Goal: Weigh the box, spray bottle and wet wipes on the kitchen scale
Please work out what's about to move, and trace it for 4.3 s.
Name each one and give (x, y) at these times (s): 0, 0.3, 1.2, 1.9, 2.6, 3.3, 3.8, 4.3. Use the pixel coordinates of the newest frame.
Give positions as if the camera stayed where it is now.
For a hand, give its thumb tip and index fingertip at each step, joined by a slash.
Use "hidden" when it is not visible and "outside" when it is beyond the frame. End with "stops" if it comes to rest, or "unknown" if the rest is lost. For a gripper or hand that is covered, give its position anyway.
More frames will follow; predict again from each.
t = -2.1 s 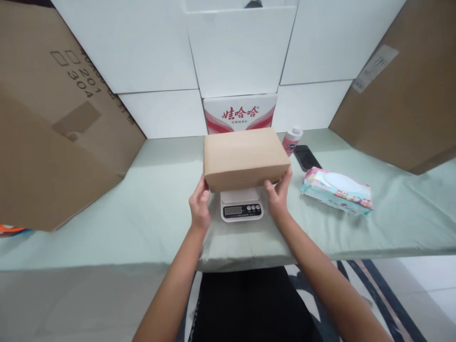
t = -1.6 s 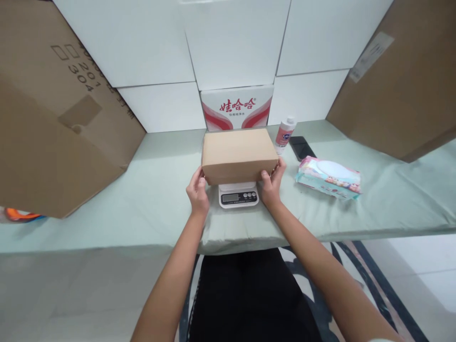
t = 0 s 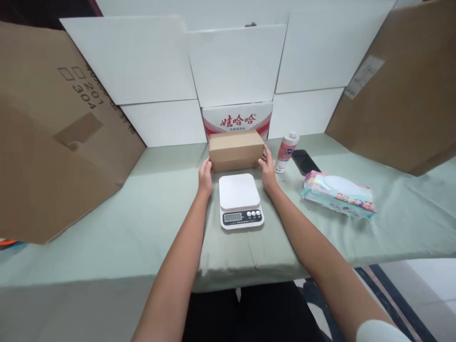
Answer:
white bottle with pink label: (286, 152) (286, 152) (273, 148) (238, 166) (282, 147) (276, 149) stops
colorful wet wipes pack: (338, 195) (338, 195) (338, 195) (338, 195) (338, 195) (338, 195) (337, 193) (250, 177)
left hand: (209, 157)/(212, 153) (210, 159)/(210, 154) (212, 161)/(211, 156) (205, 160)/(205, 155) (202, 160)/(203, 156) (224, 165)/(222, 148) (333, 184)/(318, 172) (233, 191)/(227, 161)
right hand: (257, 156)/(260, 143) (253, 159)/(258, 147) (258, 160)/(265, 155) (252, 165)/(251, 148) (270, 156)/(278, 154) (336, 190)/(363, 171) (340, 207)/(354, 186) (262, 182)/(265, 164)

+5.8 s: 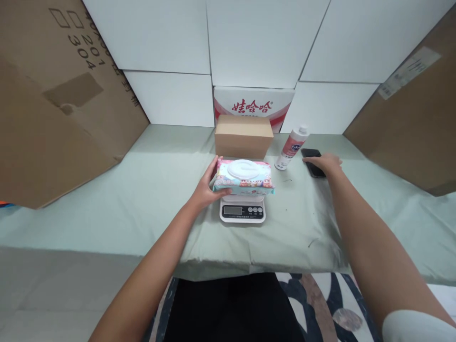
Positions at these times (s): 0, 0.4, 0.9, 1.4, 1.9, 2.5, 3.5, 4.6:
white bottle with pink label: (292, 147) (292, 147) (292, 147) (292, 147) (292, 147) (292, 147) (291, 145) (245, 159)
colorful wet wipes pack: (243, 177) (243, 177) (243, 176) (243, 177) (243, 176) (335, 201) (329, 195) (329, 195)
left hand: (231, 194)/(218, 155) (232, 194)/(218, 155) (232, 194)/(218, 155) (231, 195)/(218, 155) (232, 194)/(219, 155) (312, 210)/(316, 175) (306, 299)/(315, 300) (306, 298)/(310, 304)

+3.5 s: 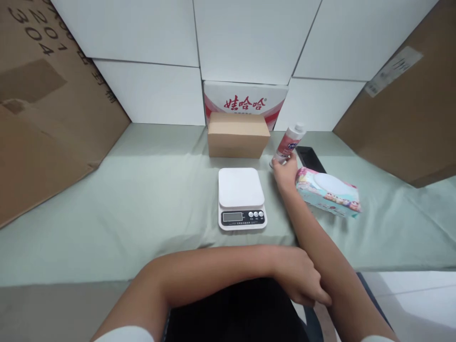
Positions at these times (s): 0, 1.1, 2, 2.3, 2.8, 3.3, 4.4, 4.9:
small brown cardboard box: (238, 135) (238, 135) (238, 135) (238, 135) (239, 136) (252, 164) (250, 170) (242, 140)
white bottle with pink label: (288, 144) (246, 163) (287, 147) (298, 146) stops
left hand: (313, 304)/(321, 303) (313, 303)/(316, 308) (314, 302)/(315, 301) (339, 293)/(322, 290) (208, 133)/(211, 133) (204, 197)/(201, 169) (204, 197)/(200, 176) (188, 168)/(190, 151)
right hand: (274, 159)/(283, 151) (248, 179)/(251, 156) (273, 158)/(281, 151) (274, 154)/(305, 141) (259, 151)/(260, 139) (275, 199)/(301, 164) (281, 199)/(300, 173) (286, 173)/(296, 138)

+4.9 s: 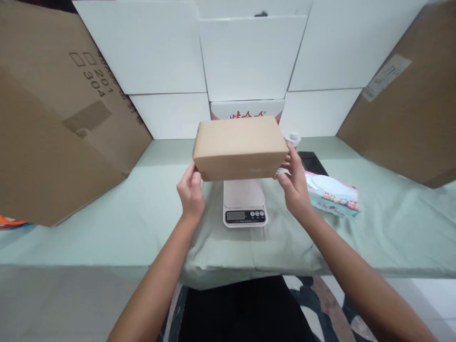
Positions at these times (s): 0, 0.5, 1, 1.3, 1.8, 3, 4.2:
colorful wet wipes pack: (328, 195) (328, 195) (328, 195) (328, 195) (326, 195) (243, 181) (243, 181)
left hand: (197, 172)/(199, 159) (210, 157)/(211, 154) (213, 157)/(215, 154) (214, 158)/(212, 150) unknown
right hand: (276, 173)/(285, 144) (260, 158)/(266, 146) (258, 158)/(261, 147) (284, 173)/(283, 158) (335, 211)/(352, 186) (254, 192)/(258, 163) (259, 191)/(264, 160)

